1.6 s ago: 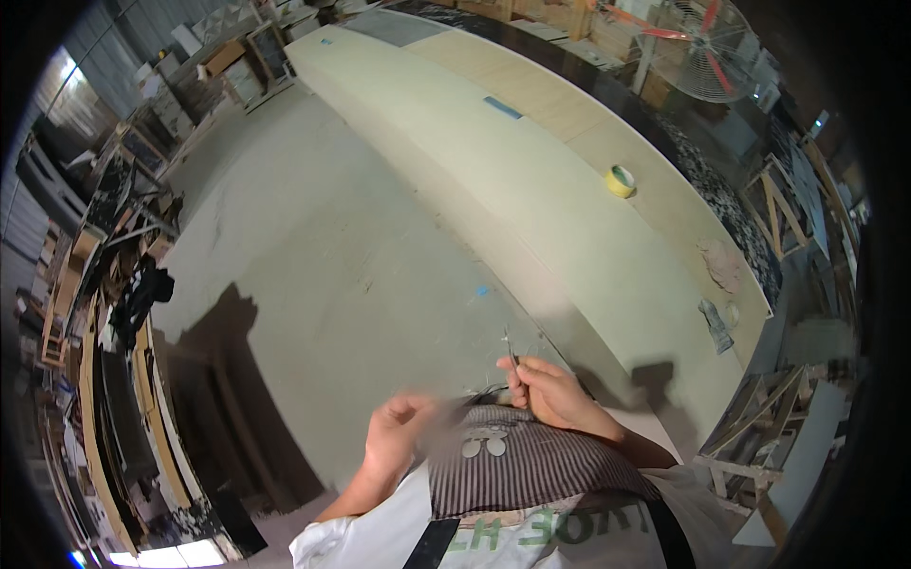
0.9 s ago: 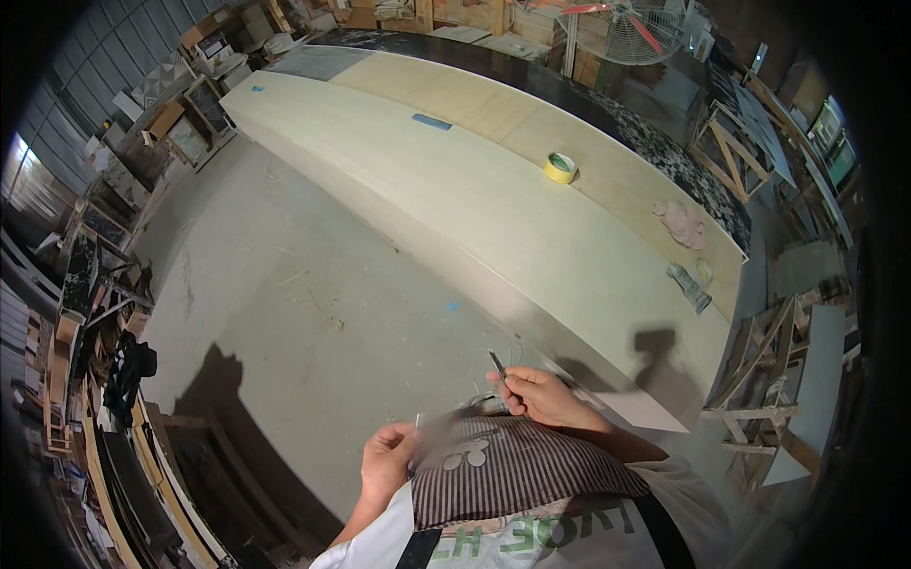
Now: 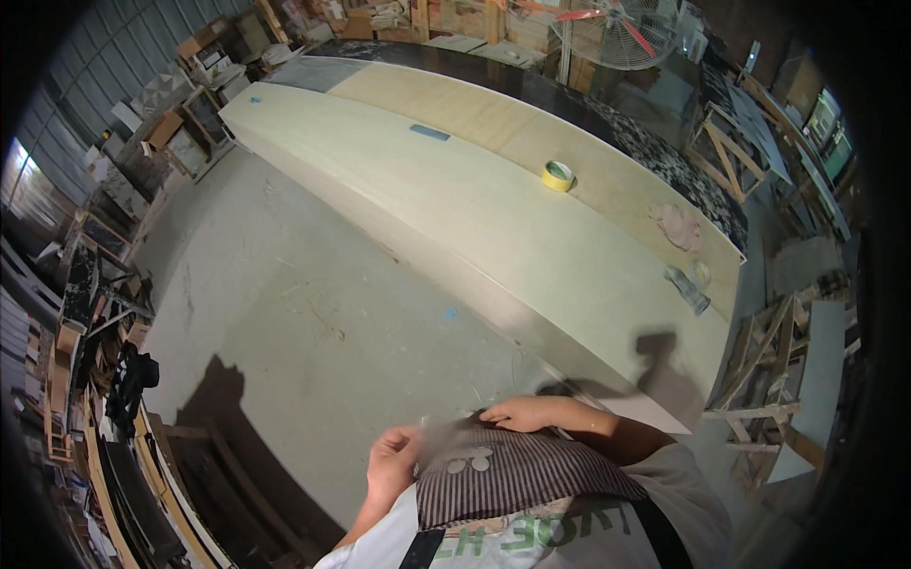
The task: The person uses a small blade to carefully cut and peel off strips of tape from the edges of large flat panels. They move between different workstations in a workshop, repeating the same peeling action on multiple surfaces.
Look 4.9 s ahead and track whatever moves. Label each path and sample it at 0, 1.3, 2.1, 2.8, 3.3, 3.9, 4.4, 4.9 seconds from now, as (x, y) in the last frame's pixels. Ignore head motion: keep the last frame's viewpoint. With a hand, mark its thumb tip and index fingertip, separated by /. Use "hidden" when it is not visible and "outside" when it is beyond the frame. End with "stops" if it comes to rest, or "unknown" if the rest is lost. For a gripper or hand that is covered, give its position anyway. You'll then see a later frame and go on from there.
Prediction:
small metal blade: hidden (487, 270) (436, 255) (436, 257) (441, 259) (435, 254) (438, 257) (446, 263)
left hand: (420, 433)/(423, 431) (455, 312)/(460, 315) (431, 264)/(432, 270) (432, 268)/(432, 273) (437, 271)/(436, 275) (429, 264)/(429, 271) (433, 267)/(432, 273) (441, 272)/(441, 279)
right hand: (494, 425)/(481, 421) (499, 268)/(495, 264) (444, 243)/(441, 240) (443, 244)/(441, 243) (448, 247)/(446, 246) (443, 244)/(440, 242) (445, 245)/(443, 244) (454, 252)/(453, 254)

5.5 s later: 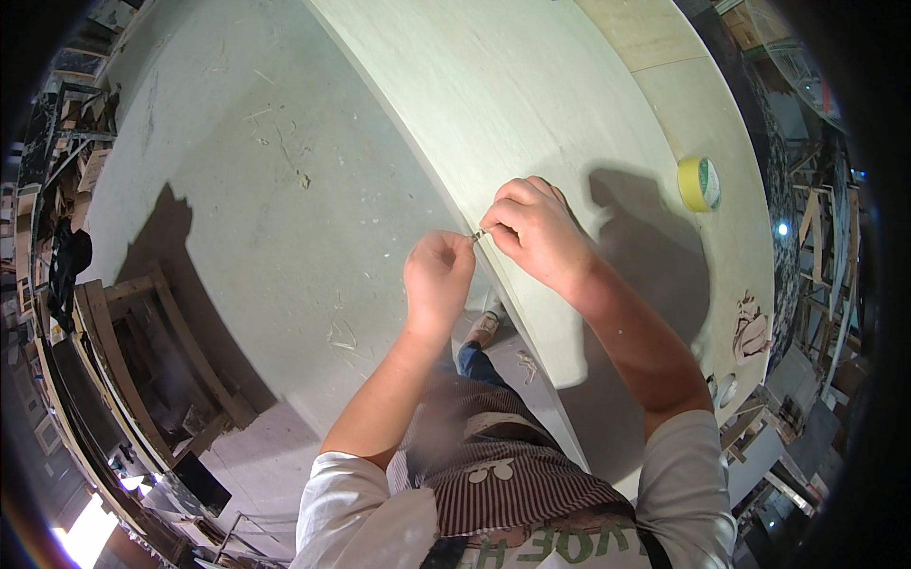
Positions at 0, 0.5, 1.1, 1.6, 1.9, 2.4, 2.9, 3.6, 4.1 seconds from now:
small metal blade: (477, 235) (465, 214) (484, 248) (500, 272) (508, 283) (523, 313) (545, 361) (524, 367) (458, 191)
left hand: (462, 240)/(458, 248) (450, 221)/(445, 227) (471, 255)/(465, 259) (489, 282)/(483, 287) (494, 291)/(489, 296) (510, 323)/(505, 324) (530, 369)/(525, 371) (524, 372)/(522, 361) (464, 203)/(449, 187)
right hand: (497, 226)/(495, 227) (486, 207)/(485, 206) (506, 239)/(502, 239) (521, 270)/(519, 269) (526, 281)/(525, 280) (545, 308)/(542, 309) (561, 357)/(563, 355) (530, 378)/(531, 367) (472, 185)/(475, 180)

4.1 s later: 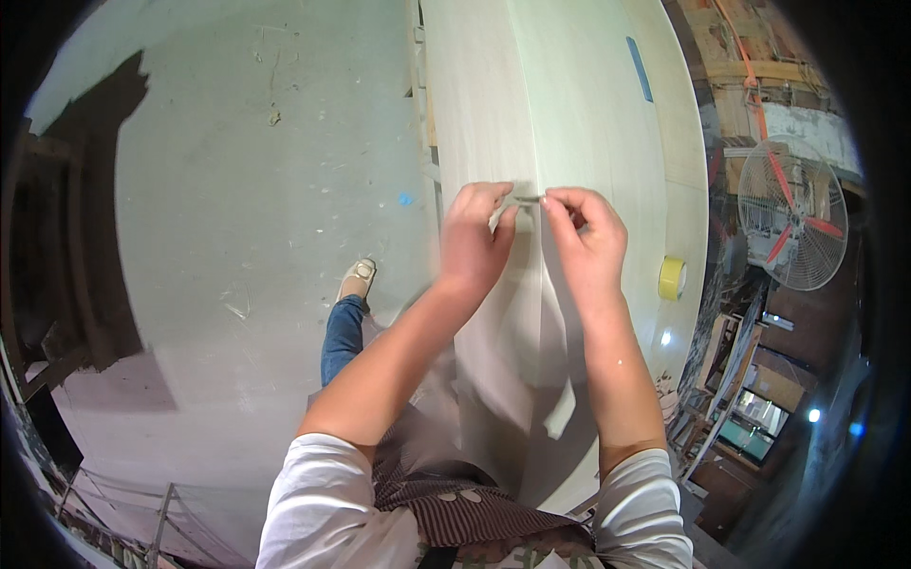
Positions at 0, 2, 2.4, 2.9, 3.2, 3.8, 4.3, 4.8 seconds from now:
small metal blade: (530, 199) (546, 320) (535, 382) (503, 320) (516, 192) outside outside outside
left hand: (510, 211)/(507, 191) (526, 324)/(528, 316) (517, 384)/(522, 376) (495, 329)/(494, 319) (448, 218)/(432, 214) outside outside outside
right hand: (548, 201)/(551, 198) (554, 329)/(560, 327) (545, 391)/(548, 390) (511, 324)/(513, 316) (536, 200)/(546, 185) outside outside outside

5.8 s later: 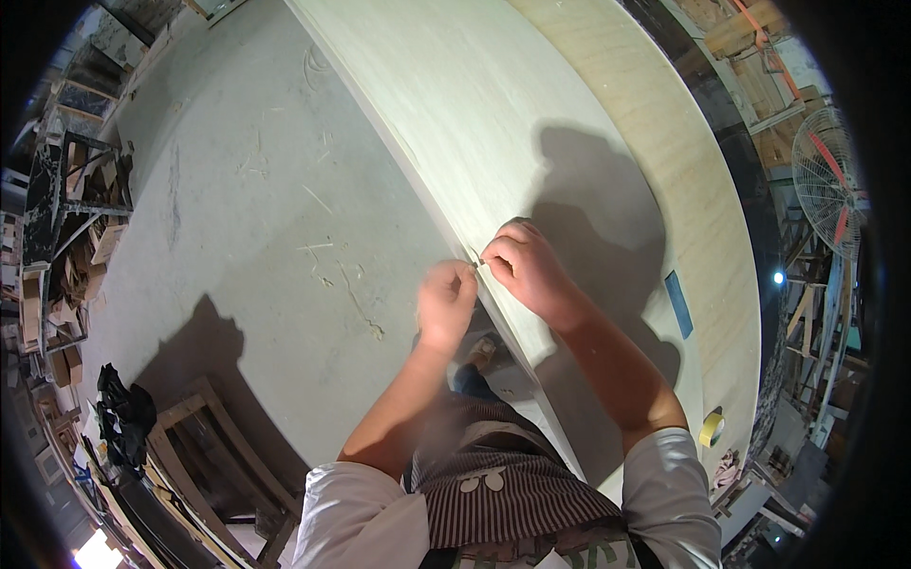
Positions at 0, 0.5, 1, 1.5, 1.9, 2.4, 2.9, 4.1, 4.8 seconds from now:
small metal blade: (478, 263) (507, 314) (536, 364) (520, 390) (529, 353) (458, 222) (444, 198) (479, 261) (519, 333)
thin strip of tape: (475, 259) (493, 293) (507, 324) (492, 338) hidden hidden hidden hidden hidden
left hand: (469, 270)/(468, 276) (496, 324)/(493, 324) (523, 374)/(522, 371) (510, 359)/(516, 359) (358, 339)/(353, 336) (449, 234)/(447, 240) (436, 202)/(440, 213) (472, 266)/(471, 272) (509, 340)/(508, 342)
right hand: (492, 259)/(493, 258) (522, 312)/(521, 310) (551, 361)/(551, 360) (532, 396)/(536, 395) (550, 355)/(550, 351) (476, 216)/(474, 213) (457, 187)/(455, 186) (492, 257)/(491, 256) (530, 330)/(530, 329)

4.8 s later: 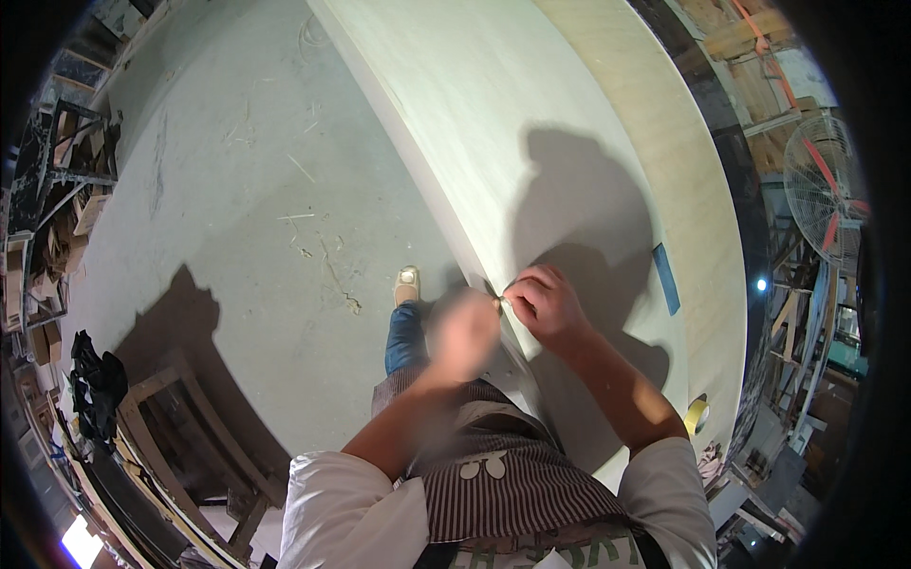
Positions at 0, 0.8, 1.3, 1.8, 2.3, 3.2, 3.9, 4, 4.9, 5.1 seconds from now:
small metal blade: (501, 299) (485, 317) (448, 168) (455, 145) (446, 136) (475, 197) (495, 241) (498, 247) (547, 350) (552, 382)
left hand: (491, 306)/(489, 309) (481, 321)/(475, 303) (430, 191)/(423, 191) (453, 154)/(448, 153) (449, 148)/(442, 147) (476, 205)/(468, 205) (494, 249)/(485, 250) (497, 257)/(488, 258) (544, 356)/(542, 352) (538, 382)/(543, 370)
right hand: (513, 295)/(513, 293) (497, 314)/(493, 307) (468, 169)/(466, 163) (457, 143)/(459, 137) (449, 131)/(439, 125) (483, 193)/(477, 191) (506, 242)/(497, 236) (509, 250)/(500, 244) (560, 355)/(547, 352) (566, 387)/(556, 384)

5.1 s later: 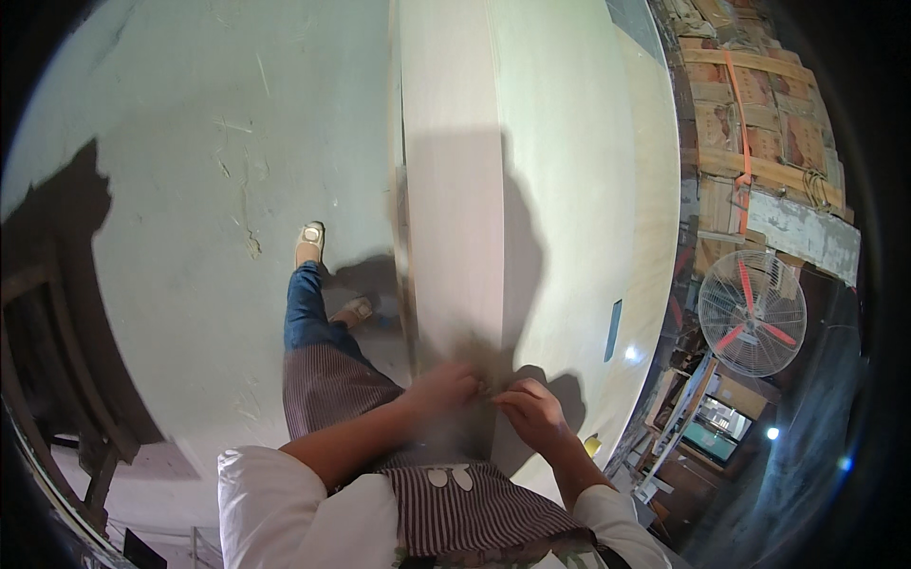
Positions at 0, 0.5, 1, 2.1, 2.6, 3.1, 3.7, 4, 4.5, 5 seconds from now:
small metal blade: (487, 395) (500, 366) (490, 177) (479, 117) (456, 99) (456, 101) (452, 86) (450, 74) (446, 53) (443, 22)
left hand: (467, 392)/(474, 380) (499, 376)/(498, 367) (474, 192)/(465, 190) (508, 60)/(494, 60) (476, 103)/(484, 113) (471, 103)/(475, 103) (469, 86)/(472, 86) (469, 74)/(472, 74) (465, 52)/(467, 52) (460, 20)/(463, 19)
right hand: (505, 404)/(500, 399) (510, 369)/(509, 361) (513, 177)/(519, 160) (476, 122)/(460, 109) (438, 96)/(431, 97) (446, 100)/(428, 99) (442, 84)/(424, 82) (439, 74)/(428, 74) (437, 52)/(419, 52) (435, 23)/(417, 26)

